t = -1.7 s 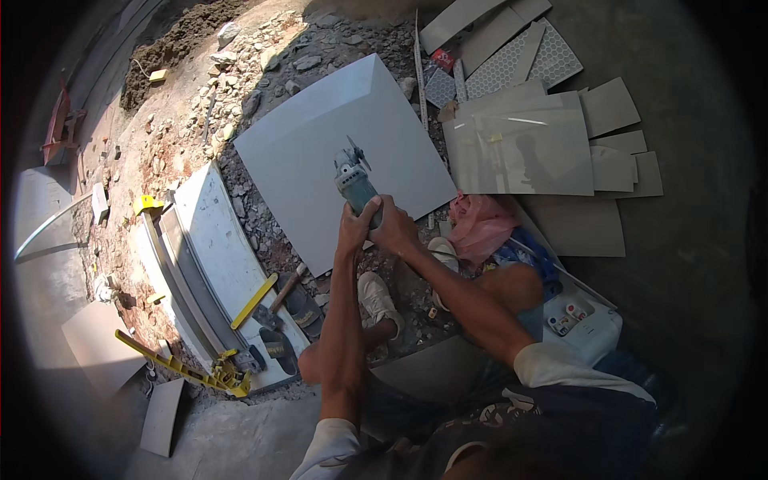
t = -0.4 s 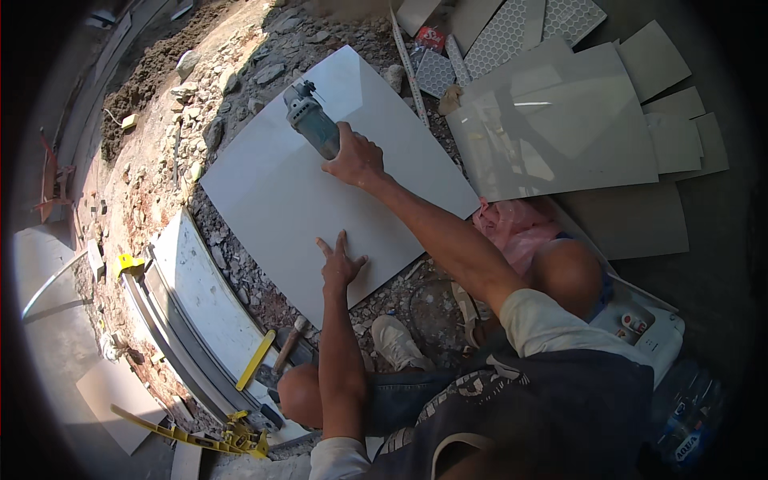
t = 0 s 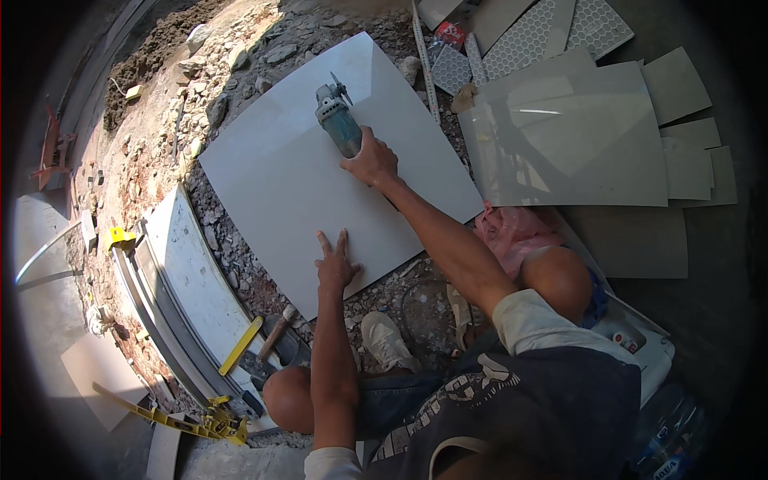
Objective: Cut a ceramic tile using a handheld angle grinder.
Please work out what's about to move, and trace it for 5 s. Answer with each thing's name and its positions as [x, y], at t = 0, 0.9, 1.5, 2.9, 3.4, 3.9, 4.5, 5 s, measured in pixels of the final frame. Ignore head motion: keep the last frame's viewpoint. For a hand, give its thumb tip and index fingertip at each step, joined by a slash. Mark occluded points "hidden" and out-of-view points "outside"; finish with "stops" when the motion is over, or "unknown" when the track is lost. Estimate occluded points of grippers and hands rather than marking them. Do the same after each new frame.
teal angle grinder: [341, 125] [349, 139] [356, 137] hidden [354, 135] [356, 136] [358, 141] [359, 145]
right hand: [348, 164]/[365, 131] [357, 174]/[372, 139] [361, 173]/[376, 139] unknown

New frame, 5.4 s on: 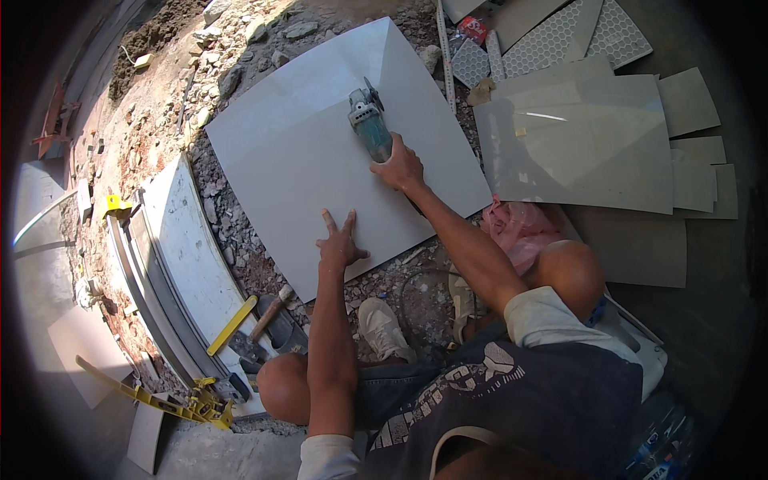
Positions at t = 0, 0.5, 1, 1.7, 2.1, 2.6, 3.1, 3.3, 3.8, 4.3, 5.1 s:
teal angle grinder: [371, 128] [371, 130] [371, 130] [373, 133] [372, 133] [374, 134] [375, 136] [375, 137] [375, 138] stops
right hand: [375, 165]/[393, 133] [375, 166]/[394, 134] [376, 168]/[395, 137] [377, 170]/[395, 140] [378, 171]/[396, 140] [379, 173]/[396, 142] [379, 175]/[397, 143] [379, 176]/[397, 144] [380, 176]/[398, 146] [381, 179]/[399, 148] [383, 183]/[401, 152]

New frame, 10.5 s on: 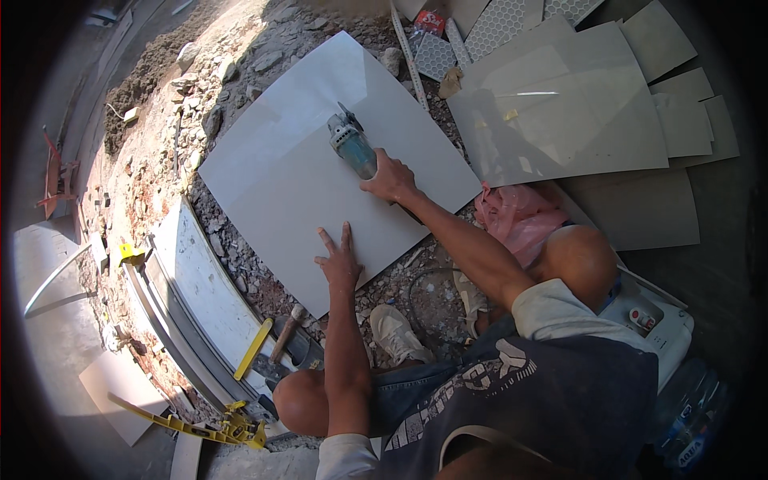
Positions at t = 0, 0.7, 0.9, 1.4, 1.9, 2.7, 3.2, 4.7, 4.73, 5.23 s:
right hand: [366, 184]/[379, 153] [362, 179]/[374, 148] [360, 178]/[373, 146] [356, 173]/[369, 139] [366, 182]/[377, 149] [367, 183]/[378, 150] [364, 180]/[375, 148] stops

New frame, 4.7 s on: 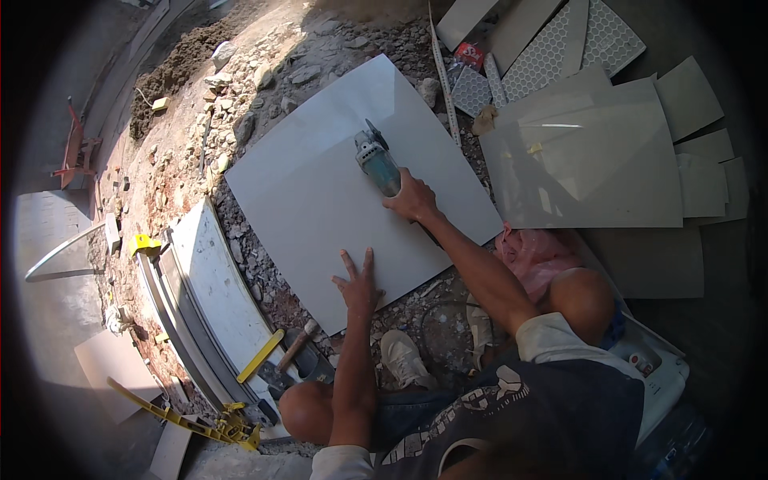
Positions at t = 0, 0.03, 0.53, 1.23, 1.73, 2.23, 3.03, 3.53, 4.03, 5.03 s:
teal angle grinder: [378, 166] [378, 166] [381, 168] [380, 177] [427, 131] [511, 131] [605, 128] [606, 107] [703, 63] [363, 158]
right hand: [388, 201]/[402, 171] [388, 202]/[402, 172] [390, 204]/[404, 173] [389, 220]/[404, 182] [421, 195]/[433, 154] [505, 180]/[499, 150] [603, 175]/[567, 134] [586, 171]/[580, 125] [706, 153]/[691, 94] [372, 196]/[388, 163]

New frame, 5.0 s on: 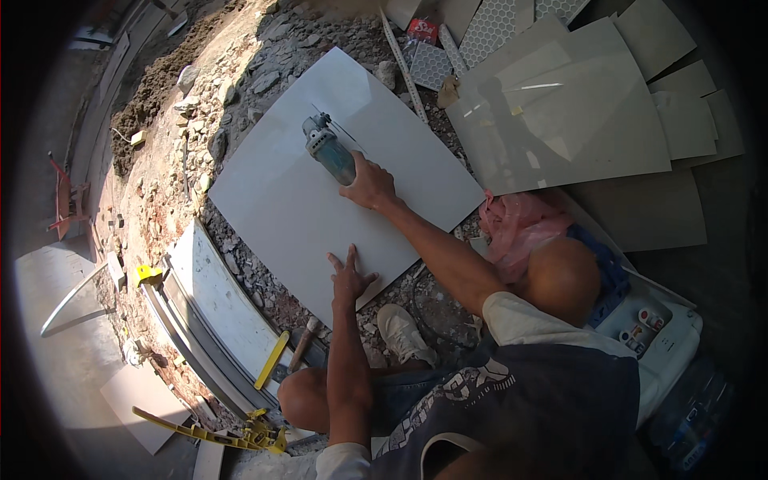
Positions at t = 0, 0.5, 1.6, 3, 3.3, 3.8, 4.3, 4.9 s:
teal angle grinder: [331, 152] [333, 151] [346, 158] [351, 161] [353, 162] [356, 164] [357, 167] hidden
right hand: [346, 188]/[357, 153] [349, 187]/[358, 151] [360, 191]/[367, 158] [364, 194]/[372, 159] unknown

